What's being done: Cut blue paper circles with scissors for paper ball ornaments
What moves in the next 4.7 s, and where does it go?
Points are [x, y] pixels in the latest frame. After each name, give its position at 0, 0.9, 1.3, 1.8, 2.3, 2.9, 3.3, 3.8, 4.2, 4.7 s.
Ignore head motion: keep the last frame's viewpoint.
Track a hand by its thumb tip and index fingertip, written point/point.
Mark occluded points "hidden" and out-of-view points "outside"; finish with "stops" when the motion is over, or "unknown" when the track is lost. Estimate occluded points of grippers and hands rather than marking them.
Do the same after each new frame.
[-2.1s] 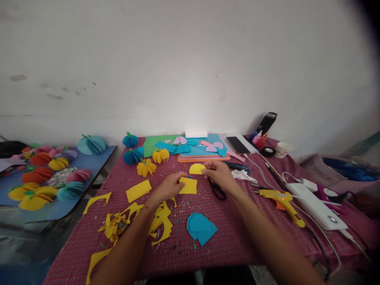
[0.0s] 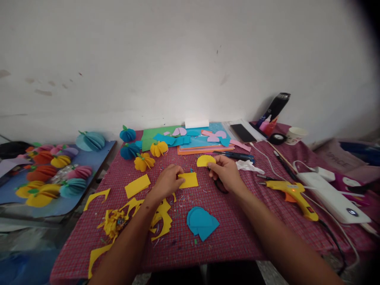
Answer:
yellow paper half-circle: [205, 161] [214, 153] [201, 168] [191, 179] [189, 179] [188, 179] [188, 178] [191, 177] [191, 174] [195, 170]
left hand: [181, 179]/[182, 177] [180, 169]/[179, 171] [180, 172]/[181, 173] [182, 178]/[188, 179] [182, 178]/[187, 177] [181, 173]/[184, 171] [188, 189]/[190, 172] [188, 186]/[193, 171] [187, 183]/[191, 168] [186, 174]/[189, 168]
right hand: [208, 163]/[212, 166] [221, 154]/[221, 157] [209, 168]/[210, 167] [199, 179]/[200, 181] [199, 182]/[198, 184] [199, 181]/[198, 183] [198, 181]/[197, 183] [201, 181]/[199, 182] [201, 179]/[200, 180] [205, 173]/[202, 175]

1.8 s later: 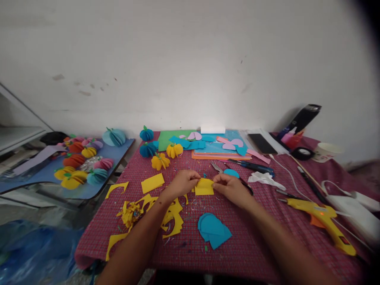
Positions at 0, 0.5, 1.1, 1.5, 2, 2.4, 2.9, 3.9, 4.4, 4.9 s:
yellow paper half-circle: [205, 183] [203, 183] [202, 183] [202, 182] [206, 181] [205, 179] [211, 175] [203, 171] [204, 171] hidden
yellow paper rectangle: [204, 190] [204, 190] [204, 190] [204, 190] [210, 185] [207, 182] stops
blue paper half-circle: [231, 173] [231, 173] [231, 173] [231, 173] [231, 173] [231, 173] [231, 173] [231, 173] [233, 171] [213, 180]
red pencil: hidden hidden hidden hidden hidden hidden hidden [244, 162] [239, 167] [234, 173]
left hand: [197, 181]/[202, 183] [197, 181]/[201, 181] [196, 176]/[198, 174] [201, 193]/[204, 176] [202, 190]/[208, 175] [201, 186]/[206, 172] [202, 178]/[205, 172] [199, 171]/[197, 174] [202, 172]/[199, 174] [208, 180]/[210, 182]
right hand: [214, 185]/[214, 187] [213, 187]/[212, 189] [213, 186]/[212, 188] [213, 187]/[211, 188] [216, 187]/[214, 187] [216, 185]/[214, 185] [220, 179]/[217, 181] [240, 166]/[237, 165] [235, 174]/[232, 168] [216, 183]/[214, 185]

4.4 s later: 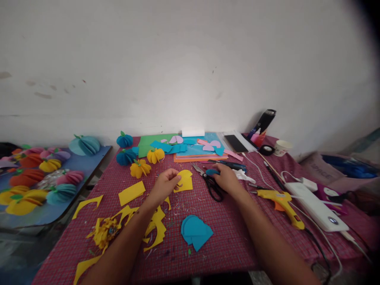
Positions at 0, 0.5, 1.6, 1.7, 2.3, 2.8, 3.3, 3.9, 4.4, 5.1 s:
blue paper half-circle: [212, 172] [193, 183] [190, 181] [190, 181] [191, 181] [191, 181] [190, 181] [190, 180] [187, 186] [187, 185]
red pencil: [216, 167] [211, 174] stops
left hand: [182, 176]/[180, 178] [188, 183]/[191, 185] [190, 184]/[188, 185] [190, 184]/[188, 185] [190, 185]/[188, 184] [191, 186]/[188, 185] [190, 185]/[188, 184] stops
right hand: [215, 174]/[212, 168] [196, 186]/[195, 187] [194, 181]/[196, 188] [195, 181]/[196, 188] [194, 181]/[197, 188] [194, 181]/[197, 187] [194, 181]/[197, 187] [194, 180]/[197, 188] [191, 186]/[196, 192] [192, 184]/[193, 191]

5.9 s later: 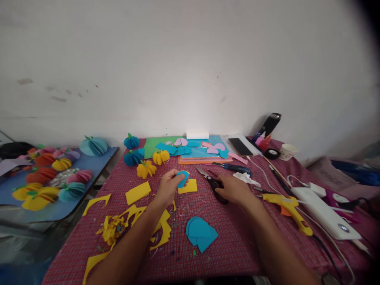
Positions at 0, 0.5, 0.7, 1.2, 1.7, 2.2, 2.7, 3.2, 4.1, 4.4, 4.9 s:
blue paper half-circle: [183, 178] [182, 177] [181, 178] [185, 180] [183, 179] [183, 179] [188, 184] [185, 181] [177, 174] stops
black-handled scissors: [212, 183] [211, 182] [211, 181] [202, 187] [199, 186] [204, 185] [197, 181] [198, 179] [195, 181] stops
left hand: [185, 175]/[182, 179] [183, 174]/[181, 178] [183, 174]/[180, 178] [187, 175]/[184, 179] [186, 175]/[183, 179] [185, 175]/[182, 178] [190, 179]/[186, 182] [187, 176]/[184, 179] [178, 170]/[176, 174] stops
right hand: [219, 187]/[219, 184] [220, 187]/[218, 182] [219, 186]/[217, 182] [217, 180]/[214, 180] [195, 197]/[203, 189] [211, 195]/[212, 189] [203, 187]/[198, 182] [200, 185]/[198, 183] [200, 188]/[196, 188] [198, 190]/[194, 188] [197, 191]/[193, 187]

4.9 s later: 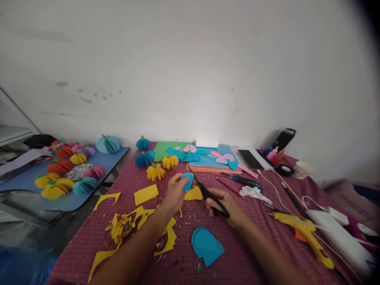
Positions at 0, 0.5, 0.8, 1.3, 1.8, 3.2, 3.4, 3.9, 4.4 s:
blue paper half-circle: [188, 181] [188, 182] [188, 182] [188, 182] [187, 182] [185, 179] [184, 178] [190, 183] [202, 188]
black-handled scissors: [205, 191] [205, 191] [205, 192] [207, 192] [208, 193] [210, 190] [215, 186] [217, 191] [221, 186]
left hand: [190, 177]/[188, 180] [190, 177]/[188, 181] [189, 177]/[188, 181] [190, 178]/[187, 181] [190, 178]/[186, 181] [187, 175]/[183, 179] [186, 174]/[181, 178] [192, 179]/[188, 183] [202, 188]/[201, 189]
right hand: [207, 200]/[202, 195] [206, 200]/[201, 195] [207, 201]/[203, 197] [208, 202]/[204, 200] [208, 203]/[204, 200] [213, 198]/[209, 195] [217, 196]/[214, 184] [219, 191]/[216, 190] [203, 195]/[202, 196]

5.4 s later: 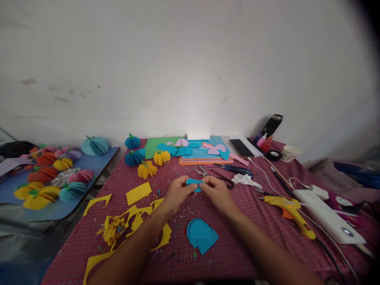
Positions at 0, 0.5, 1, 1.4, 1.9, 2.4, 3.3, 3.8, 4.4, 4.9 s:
blue paper half-circle: [195, 184] [194, 185] [194, 184] [193, 183] [185, 176] [182, 174] [179, 171] stops
black-handled scissors: [212, 177] [212, 177] [212, 177] [212, 177] [210, 181] [214, 176] [195, 181] stops
left hand: [197, 185]/[193, 187] [197, 184]/[193, 187] [197, 185]/[194, 187] [195, 183]/[192, 185] [186, 175]/[184, 176] [183, 173]/[181, 172] [179, 171]/[179, 170] stops
right hand: [200, 183]/[202, 188] [200, 184]/[202, 187] [201, 184]/[202, 188] [204, 181]/[203, 182] [215, 188]/[215, 181] [216, 181]/[211, 173] [197, 190]/[193, 186] stops

